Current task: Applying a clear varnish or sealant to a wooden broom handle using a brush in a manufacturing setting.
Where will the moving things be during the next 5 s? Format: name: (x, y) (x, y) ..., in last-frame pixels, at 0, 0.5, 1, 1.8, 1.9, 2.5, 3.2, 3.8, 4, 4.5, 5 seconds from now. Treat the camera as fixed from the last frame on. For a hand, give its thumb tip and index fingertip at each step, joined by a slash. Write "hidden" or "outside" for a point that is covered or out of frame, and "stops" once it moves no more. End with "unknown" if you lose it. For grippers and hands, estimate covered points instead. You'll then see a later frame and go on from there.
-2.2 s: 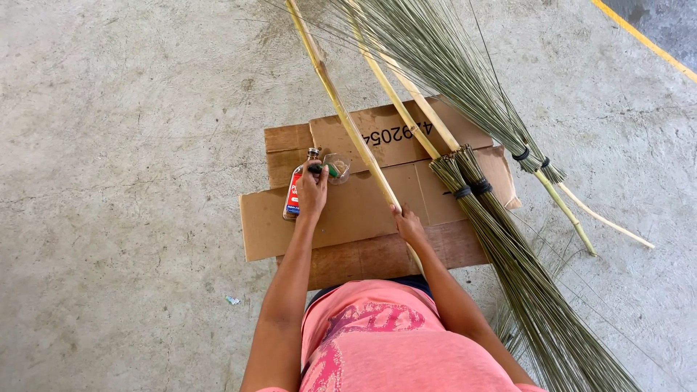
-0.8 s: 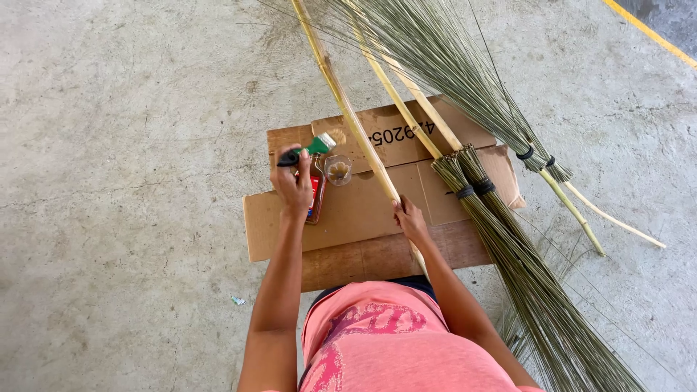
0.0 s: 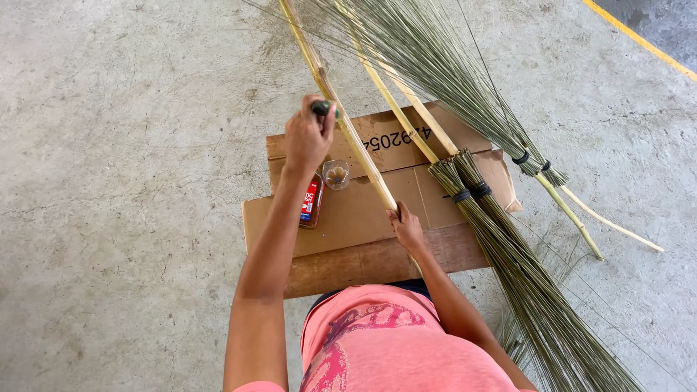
green and black paintbrush: (329, 110) (344, 110) (334, 119) (311, 104) (322, 120) (310, 101) (322, 121) (338, 127) (308, 87) (326, 92) (346, 129)
broom with thick knotty wooden handle: (368, 166) (369, 164) (373, 165) (376, 166) (377, 166) (371, 168) (375, 173) (379, 174) (378, 173) (382, 175) (391, 174)
left hand: (334, 106)/(326, 107) (353, 106)/(343, 108) (336, 111)/(329, 114) (313, 103)/(305, 103) (322, 113)/(315, 114) (320, 102)/(311, 104) (327, 121)/(320, 121) (344, 124)/(335, 124) (320, 95)/(312, 94) (335, 94)/(326, 92) (350, 133)/(343, 128)
right hand: (386, 209)/(392, 211) (386, 210)/(392, 213) (395, 202)/(392, 209) (393, 196)/(389, 205) (393, 193)/(390, 206) (390, 195)/(386, 211) (404, 209)/(394, 228) (406, 209)/(395, 227) (405, 209)/(395, 227) (399, 216)/(397, 219) (410, 207)/(399, 217)

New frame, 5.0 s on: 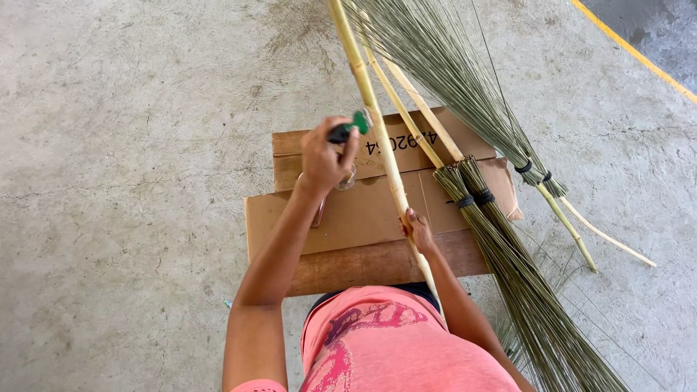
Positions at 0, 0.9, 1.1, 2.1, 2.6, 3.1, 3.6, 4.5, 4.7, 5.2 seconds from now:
green and black paintbrush: (353, 126) (361, 135) (362, 133) (348, 126) (336, 119) (330, 101) (330, 135) (344, 145) (325, 128) (334, 130)
broom with thick knotty wooden handle: (393, 174) (389, 174) (388, 174) (381, 173) (381, 172) (379, 173) (378, 174) (375, 174) stops
left hand: (357, 130)/(350, 125) (370, 141)/(360, 136) (374, 137)/(365, 136) (360, 127)/(351, 127) (343, 117)/(333, 117) (342, 115)/(335, 109) (329, 143)/(325, 136) (351, 152)/(343, 151) (333, 138)/(324, 140) (344, 140)/(334, 143)
right hand: (411, 207)/(399, 217) (402, 207)/(393, 212) (402, 207)/(395, 216) (401, 207)/(392, 219) (402, 206)/(393, 222) (394, 213)/(390, 217) stops

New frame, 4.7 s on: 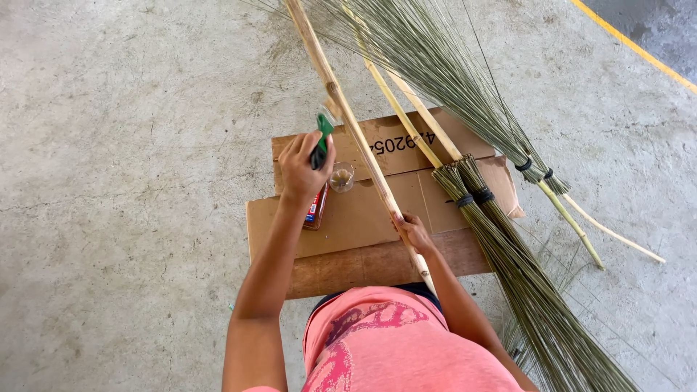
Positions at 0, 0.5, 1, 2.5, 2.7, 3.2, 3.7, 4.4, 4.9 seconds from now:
green and black paintbrush: (325, 131) (333, 132) (333, 146) (339, 145) (348, 158) (349, 146) (345, 147) (334, 172) (339, 173)
broom with thick knotty wooden handle: (377, 174) (372, 176) (374, 176) (378, 172) (379, 173) (381, 172) (382, 175) (391, 176) (392, 175)
left hand: (333, 140)/(324, 142) (344, 142)/(334, 145) (342, 149)/(333, 153) (345, 150)/(338, 154) (356, 158)/(347, 161) (358, 149)/(349, 150) (353, 152)/(344, 153) (341, 169)/(332, 170) (345, 173)/(339, 169)

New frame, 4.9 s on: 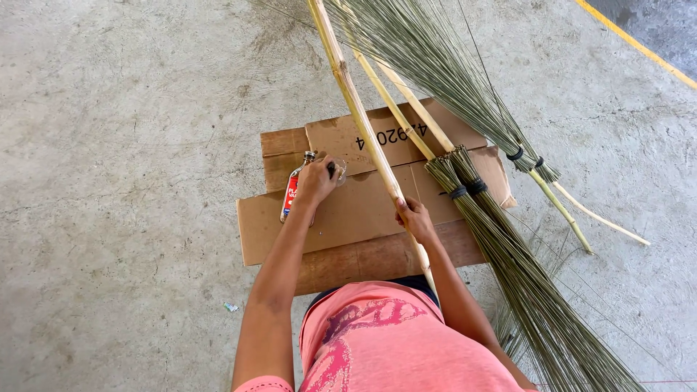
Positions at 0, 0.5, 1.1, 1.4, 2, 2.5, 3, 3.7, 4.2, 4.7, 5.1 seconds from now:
green and black paintbrush: (332, 169) (317, 159) (370, 161) (356, 137) (390, 173) (374, 167) (365, 156) (348, 151) (346, 145) (354, 160) (348, 138)
left hand: (338, 169)/(332, 165) (320, 165)/(315, 164) (375, 167)/(366, 167) (372, 149)/(362, 149) (396, 172)/(390, 164) (386, 164)/(379, 161) (375, 167)/(368, 162) (362, 161)/(353, 164) (356, 154)/(347, 158) (363, 157)/(351, 162) (363, 145)/(350, 149)
right hand: (398, 197)/(394, 206) (397, 194)/(395, 200) (395, 194)/(398, 199) (392, 196)/(402, 201) (390, 197)/(401, 201) (394, 193)/(394, 204) (395, 186)/(383, 197) (386, 188)/(385, 191) (389, 184)/(382, 192) stops

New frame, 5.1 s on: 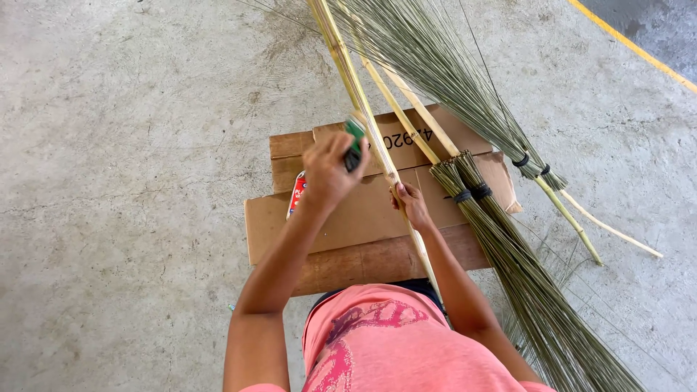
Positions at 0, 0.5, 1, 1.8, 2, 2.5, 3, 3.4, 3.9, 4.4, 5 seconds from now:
green and black paintbrush: (355, 137) (365, 148) (332, 159) (333, 170) (321, 161) (369, 163) (352, 138) (340, 113) (362, 128) (349, 127) (381, 175)
left hand: (369, 144)/(357, 148) (375, 150)/(365, 154) (338, 153)/(332, 157) (338, 167)/(331, 165) (326, 158)/(319, 160) (378, 176)/(369, 174) (367, 153)/(358, 156) (356, 133)/(346, 138) (377, 145)/(367, 149) (368, 146)/(358, 150) (386, 173)/(375, 178)
right hand: (400, 182)/(390, 192) (399, 178)/(390, 187) (400, 174)/(394, 180) (401, 178)/(395, 182) (402, 177)/(396, 181) (391, 187)/(396, 179) (390, 186)/(394, 180) (396, 181)/(393, 183) (405, 176)/(394, 178) (409, 172)/(396, 177) (398, 184)/(394, 178)

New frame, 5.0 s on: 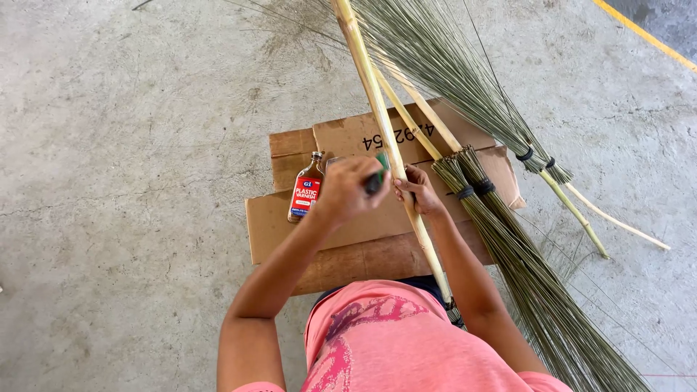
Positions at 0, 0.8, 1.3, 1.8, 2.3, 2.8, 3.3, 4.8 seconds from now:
green and black paintbrush: (379, 170) (343, 113) (323, 95) (332, 67) (324, 55) (352, 141) (352, 126) (337, 167)
broom with thick knotty wooden handle: (396, 162) (389, 163) (389, 160) (386, 161) (374, 161) (381, 162) (384, 162) (400, 163)
left hand: (385, 167)/(373, 172) (361, 125)/(351, 131) (347, 112)/(337, 112) (353, 74)/(341, 75) (341, 56)/(326, 64) (369, 143)/(358, 147) (374, 142)/(362, 141) (343, 168)/(337, 163)
right hand: (397, 178)/(393, 172) (401, 165)/(385, 174) (400, 165)/(387, 173) (387, 182)/(383, 172) (385, 175)/(376, 173) (387, 169)/(379, 170) (381, 183)/(383, 170) (397, 178)/(399, 163)

